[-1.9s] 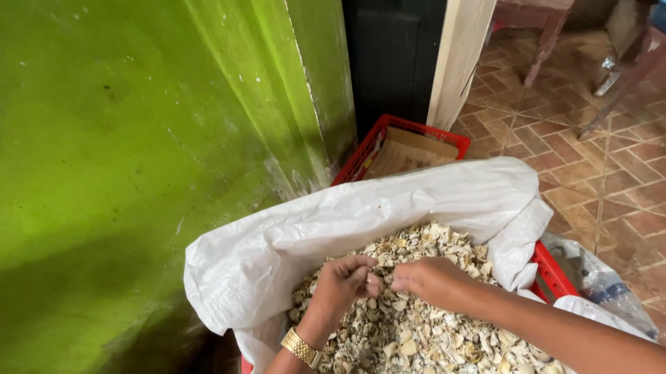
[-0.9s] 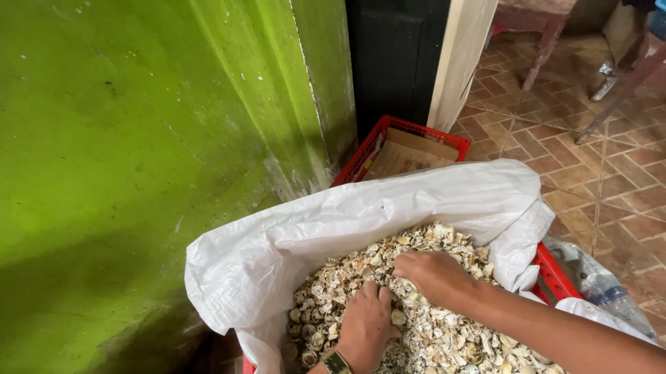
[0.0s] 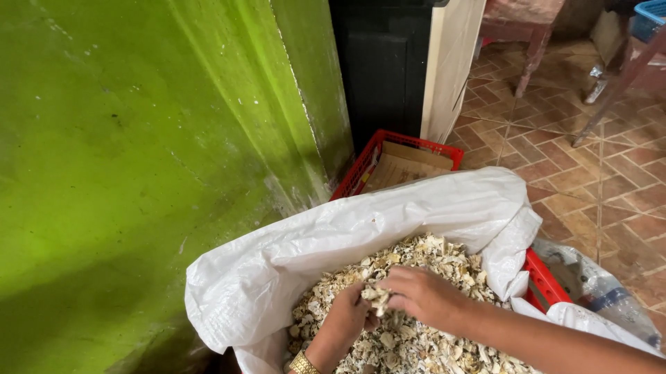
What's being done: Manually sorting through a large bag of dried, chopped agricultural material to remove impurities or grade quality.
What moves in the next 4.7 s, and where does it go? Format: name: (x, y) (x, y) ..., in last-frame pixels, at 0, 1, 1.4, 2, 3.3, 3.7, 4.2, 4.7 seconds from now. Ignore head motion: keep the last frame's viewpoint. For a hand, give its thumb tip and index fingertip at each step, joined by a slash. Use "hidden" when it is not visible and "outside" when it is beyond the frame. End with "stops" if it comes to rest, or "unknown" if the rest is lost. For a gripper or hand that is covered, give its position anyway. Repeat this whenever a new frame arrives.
dried chopped beige pieces: (385, 312) (383, 311) (371, 325) (389, 322) (401, 317) (396, 317) (398, 325) (420, 315)
left hand: (369, 300)/(382, 304) (372, 298)/(375, 319) (352, 302)/(366, 309) (371, 295)/(367, 316) (374, 284)/(367, 304) (357, 283)/(354, 305) (376, 299)/(380, 306) (417, 300)/(395, 265)
right hand: (391, 304)/(378, 297) (393, 295)/(381, 307) (360, 317)/(349, 310) (373, 311)/(373, 307) (402, 290)/(415, 295) outside (390, 307)/(392, 321) (397, 275)/(389, 275)

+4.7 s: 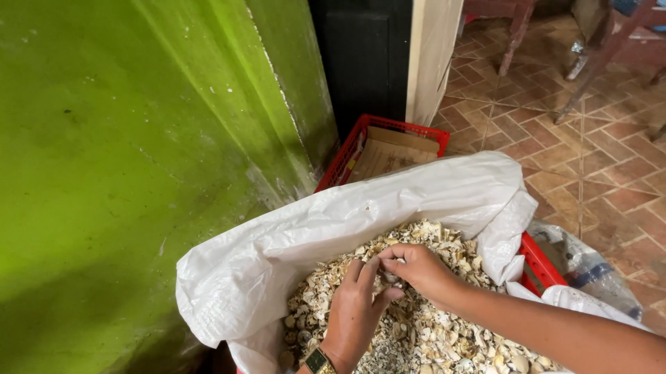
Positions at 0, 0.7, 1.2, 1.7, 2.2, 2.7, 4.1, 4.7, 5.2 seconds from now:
dried chopped beige pieces: (406, 306) (402, 308) (400, 319) (399, 311) (399, 302) (391, 317) (398, 311) stops
left hand: (402, 292)/(379, 257) (385, 281)/(387, 261) (367, 269)/(368, 284) (392, 290)/(391, 258) (345, 257)/(338, 282) (353, 269)/(353, 289) (377, 278)/(380, 282) (377, 277)/(385, 286) (367, 273)/(375, 277)
right hand: (382, 267)/(374, 268) (387, 267)/(378, 275) (378, 288)/(381, 301) (385, 281)/(382, 289) outside (379, 300)/(384, 308) (375, 269)/(384, 281) (382, 265)/(388, 279) (379, 265)/(386, 276)

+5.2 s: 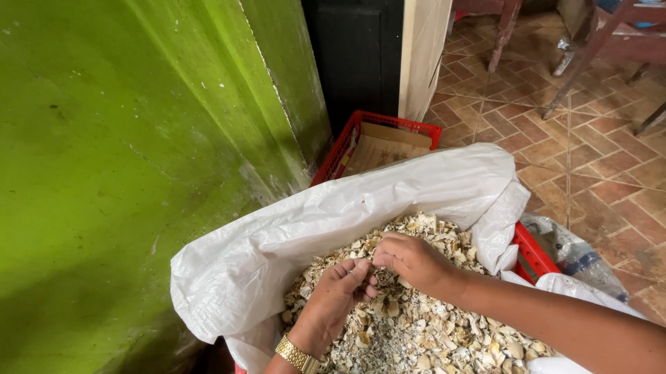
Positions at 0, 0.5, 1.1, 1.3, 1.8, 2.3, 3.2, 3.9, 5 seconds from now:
dried chopped beige pieces: (395, 301) (390, 301) (388, 302) (388, 301) (389, 301) (386, 305) (373, 273) (396, 294) (400, 321)
left hand: (367, 265)/(374, 269) (346, 264)/(354, 259) (359, 273)/(365, 280) (357, 274)/(363, 278) (362, 277)/(360, 289) (364, 277)/(351, 295) (347, 315)/(345, 308) (346, 302)/(355, 298) (358, 335)/(349, 329)
right hand: (378, 258)/(385, 268) (385, 270)/(382, 277) (383, 276)/(380, 279) (384, 272)/(398, 277) (388, 271)/(385, 272) (385, 297)/(372, 265) (403, 296)/(388, 298) (421, 275)/(417, 291) outside

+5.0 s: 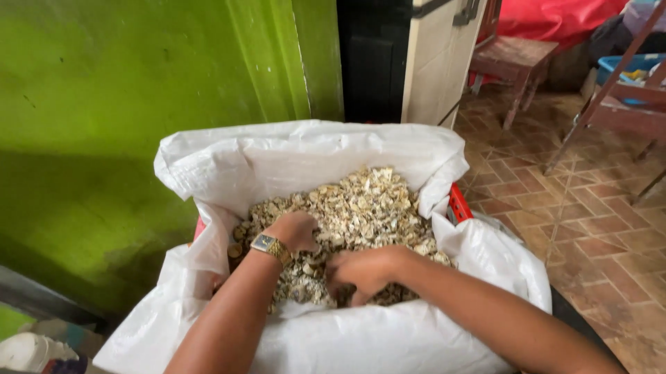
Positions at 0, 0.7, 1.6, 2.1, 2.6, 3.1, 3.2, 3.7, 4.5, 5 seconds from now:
dried chopped beige pieces: (343, 231) (340, 279) (359, 272) (365, 276) (361, 279) stops
left hand: (315, 250)/(310, 245) (329, 279)/(323, 266) (362, 244)/(356, 253) (367, 246)/(359, 255) (369, 238)/(367, 244) (368, 244)/(369, 240) (372, 245)/(370, 240) (366, 238)/(365, 239) (368, 235)/(365, 244) (373, 241)/(368, 248)
right hand: (356, 310)/(332, 297) (347, 260)/(344, 259) (356, 247)/(363, 250) (370, 240)/(365, 249) (367, 246)/(364, 242) (380, 240)/(375, 248) (379, 238)/(374, 244) (372, 242)/(368, 245) (364, 246)/(362, 234) (381, 235)/(373, 241)

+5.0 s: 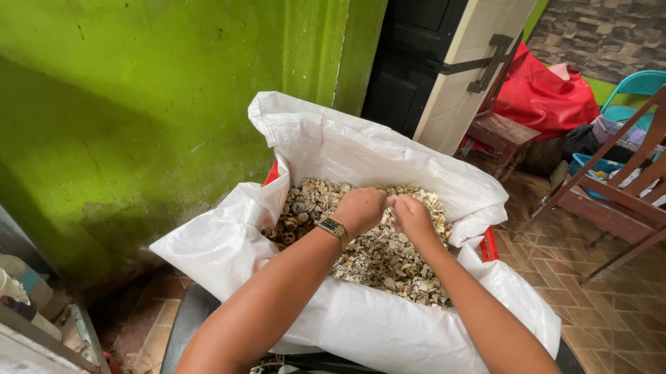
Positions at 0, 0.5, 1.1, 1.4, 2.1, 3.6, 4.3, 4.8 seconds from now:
dried chopped beige pieces: (373, 241) (371, 242) (387, 213) (357, 238) (358, 253) (368, 251) stops
left hand: (389, 205)/(382, 212) (374, 192)/(373, 197) (375, 226)/(374, 227) (419, 338)/(391, 293) (399, 330)/(387, 319) (371, 197)/(371, 205) (379, 207)/(382, 202) (373, 190)/(370, 196)
right hand: (398, 200)/(389, 206) (387, 204)/(380, 204) (359, 245)/(353, 236) (366, 234)/(364, 235) (366, 234)/(362, 237) (376, 197)/(375, 189) (388, 196)/(381, 201) (371, 200)/(376, 186)

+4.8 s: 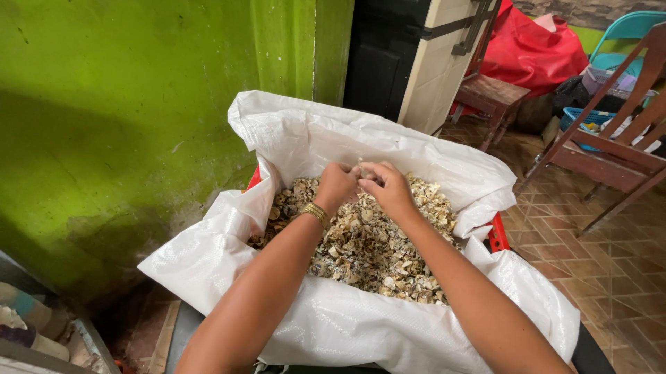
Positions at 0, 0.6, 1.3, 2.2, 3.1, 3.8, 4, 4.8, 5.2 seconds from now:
left hand: (361, 170)/(360, 176) (369, 182)/(366, 187) (345, 182)/(339, 190) (335, 205)/(324, 207) (367, 196)/(362, 184) (362, 181)/(363, 181) (372, 190)/(372, 189) (367, 182)/(367, 184) (360, 182)/(359, 182)
right hand: (360, 181)/(363, 165) (366, 177)/(369, 188) (348, 218)/(342, 209) (352, 217)/(350, 216) (372, 193)/(367, 180) (362, 182)/(362, 186) (380, 187)/(370, 184) (379, 163)/(366, 166) (367, 183)/(361, 181)

